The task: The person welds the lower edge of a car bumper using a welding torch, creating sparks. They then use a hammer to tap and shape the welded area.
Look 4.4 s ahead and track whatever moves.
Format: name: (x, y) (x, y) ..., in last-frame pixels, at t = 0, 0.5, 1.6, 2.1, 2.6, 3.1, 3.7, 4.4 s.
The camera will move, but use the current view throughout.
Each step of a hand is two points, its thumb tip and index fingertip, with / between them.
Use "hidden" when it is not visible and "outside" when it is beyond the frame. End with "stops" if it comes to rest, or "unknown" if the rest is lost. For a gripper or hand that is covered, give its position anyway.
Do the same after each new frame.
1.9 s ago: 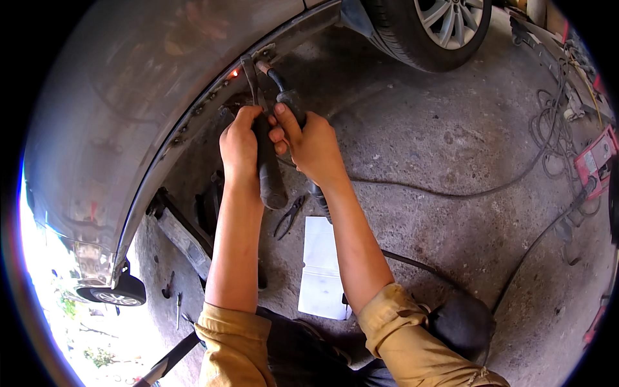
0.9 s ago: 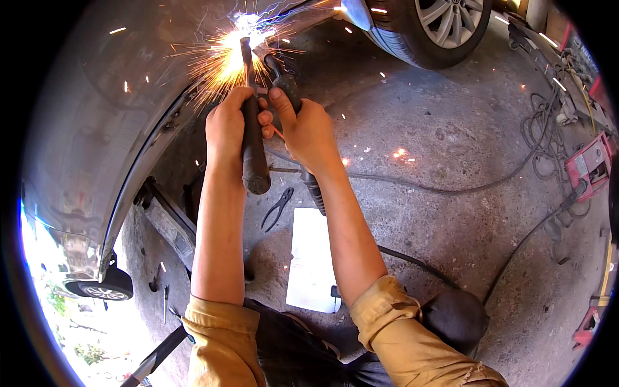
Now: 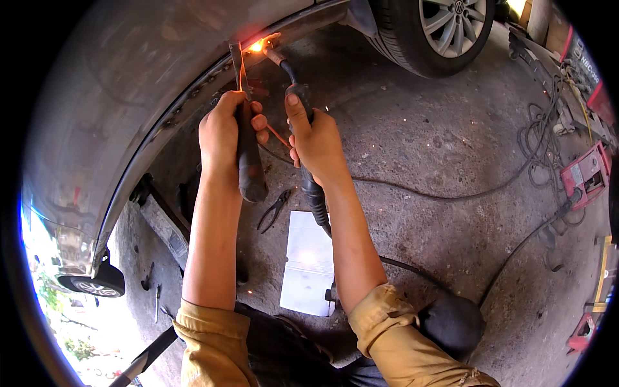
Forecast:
chisel-tail hammer with black grip: (245, 116) (250, 112) (259, 114) (248, 114) (265, 108) (274, 117) (242, 191) (264, 229)
black MIG welding torch: (304, 126) (302, 121) (299, 121) (301, 123) (322, 121) (326, 127) (289, 140) (310, 125)
left hand: (240, 93)/(253, 96) (247, 87)/(257, 94) (258, 90)/(264, 98) (247, 89)/(255, 94) (265, 88)/(273, 94) (274, 103)/(280, 109) (254, 183)/(257, 180) (288, 215)/(285, 221)
right hand: (292, 95)/(291, 133) (289, 91)/(290, 129) (283, 94)/(287, 127) (289, 95)/(291, 126) (314, 88)/(310, 123) (319, 95)/(315, 126) (285, 120)/(289, 146) (309, 105)/(306, 127)

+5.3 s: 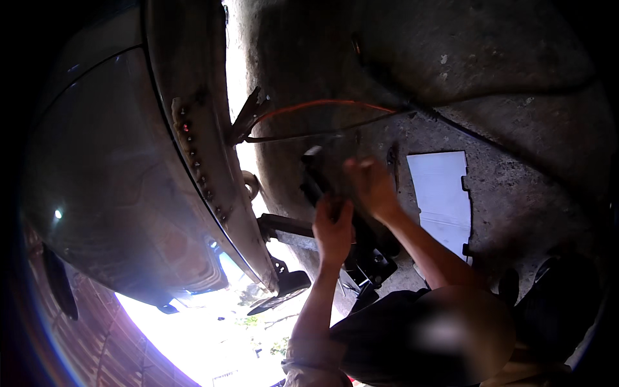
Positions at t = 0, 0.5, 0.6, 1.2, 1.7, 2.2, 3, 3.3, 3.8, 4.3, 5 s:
chisel-tail hammer with black grip: (327, 198) (250, 162) (245, 162) (250, 166) (247, 165) (262, 152) (255, 205) (295, 191) (312, 204) (298, 218) (285, 230)
left hand: (352, 207)/(338, 194) (310, 319)/(315, 312) (317, 324)/(323, 317) (315, 327)/(323, 322) (316, 325)/(323, 319) (314, 323)/(322, 318) (314, 328)/(322, 327) (315, 331)/(322, 323) outside outside outside
right hand: (349, 169)/(356, 170) (246, 131)/(242, 152) (239, 132)/(235, 153) (240, 129)/(238, 152) (249, 120)/(242, 144) (260, 113)/(254, 134) (256, 171)/(250, 193) (308, 158)/(298, 175) (315, 176)/(308, 184) (296, 194)/(291, 203) (273, 218)/(271, 223)

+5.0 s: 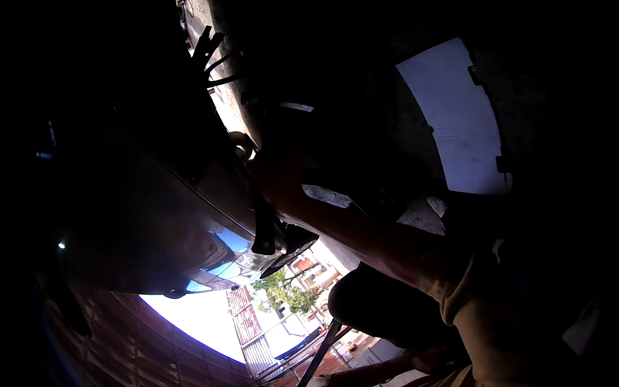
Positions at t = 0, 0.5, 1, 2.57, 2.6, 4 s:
chisel-tail hammer with black grip: (267, 172) (248, 166) (236, 176) (291, 157) (294, 148) (251, 200)
left hand: (455, 368)/(471, 356) (454, 368)/(469, 359) (454, 368)/(465, 363) (284, 177)/(287, 155) (281, 166)/(288, 142) (228, 178)/(238, 188)
right hand: (249, 161)/(249, 167) (230, 159)/(238, 151) (223, 174)/(223, 163) (275, 155)/(282, 149) (284, 150)/(289, 142) (272, 231)/(259, 212)

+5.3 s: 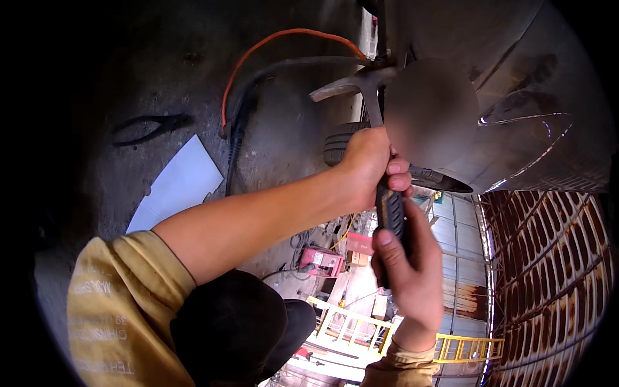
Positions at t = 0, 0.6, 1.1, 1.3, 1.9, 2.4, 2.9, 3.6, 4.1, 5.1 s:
chisel-tail hammer with black grip: (383, 169) (417, 172) (399, 188) (372, 182) (366, 145) (360, 135) (348, 138) (369, 140) (333, 88) (317, 94)
left hand: (403, 129)/(390, 148) (418, 127)/(415, 152) (420, 146)/(410, 167) (385, 127)/(381, 153) (404, 99)/(389, 120) (402, 101)/(382, 118) (387, 99)/(365, 121) (412, 151)/(361, 158) (377, 95)/(333, 104) (358, 105)/(341, 116)
right hand: (383, 233)/(395, 198) (442, 227)/(431, 212) (392, 273)/(421, 233) (408, 241)/(409, 216) (358, 207)/(334, 210) (355, 200)/(328, 196) (334, 202)/(313, 187) (283, 155)/(273, 165) (255, 107)/(247, 119) (244, 92)/(255, 91)

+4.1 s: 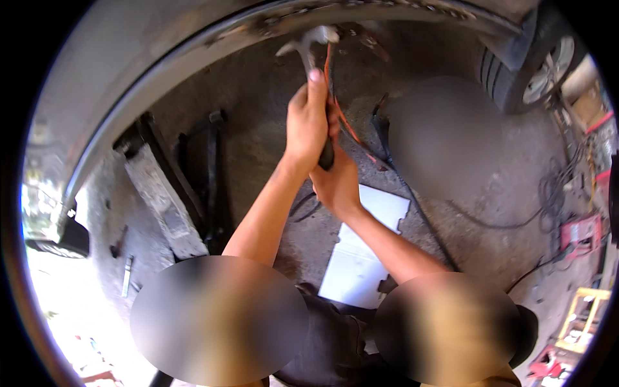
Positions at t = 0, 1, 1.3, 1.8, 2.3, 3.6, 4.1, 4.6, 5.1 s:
chisel-tail hammer with black grip: (317, 99) (312, 115) (350, 108) (358, 95) (370, 94) (385, 84) (371, 62) (360, 81) (347, 102)
left hand: (317, 72)/(328, 104) (342, 81)/(331, 107) (374, 76)/(366, 101) (395, 87)/(376, 99) unknown
right hand: (305, 155)/(316, 162) (305, 150)/(312, 143) (342, 142)/(348, 136) (342, 120)/(341, 117) (378, 78)/(366, 76) (388, 67)/(386, 70) (370, 38)/(377, 43) (361, 52)/(363, 71) (349, 79)/(346, 92)

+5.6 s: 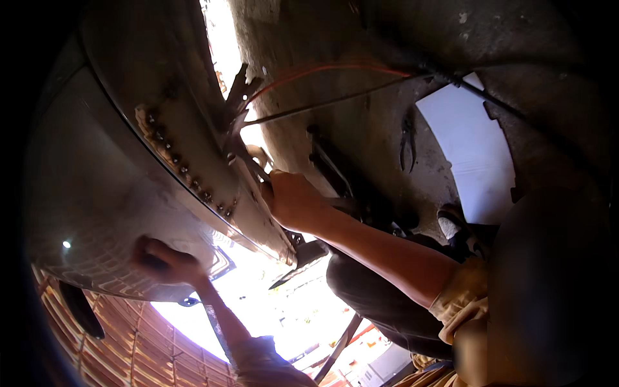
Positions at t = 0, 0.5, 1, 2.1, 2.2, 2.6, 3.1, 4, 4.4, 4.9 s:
chisel-tail hammer with black grip: (266, 184) (265, 162) (280, 141) (283, 145) (287, 142) (288, 144) (278, 157) (288, 155) (282, 164) (287, 153)
black MIG welding torch: (399, 48) (399, 48) (399, 48) (399, 48) (399, 48) (399, 48) (399, 48) (371, 44) (328, 156) (315, 182)
left hand: (148, 240)/(143, 236) (232, 138)/(269, 129) (231, 129)/(244, 137) (247, 125)/(263, 146) (246, 122)/(260, 149) (255, 126)/(266, 151) (252, 135)/(267, 156) (257, 134)/(273, 157) (258, 137)/(275, 140) (255, 145)/(280, 141)
right hand: (265, 187)/(273, 191) (281, 159)/(271, 148) (323, 137)/(320, 134) (315, 138)/(316, 136) (313, 138)/(316, 137) (316, 144)/(321, 142) (325, 160)/(331, 135) (356, 59)/(362, 45) (297, 145)/(303, 160) (284, 174)/(290, 186)

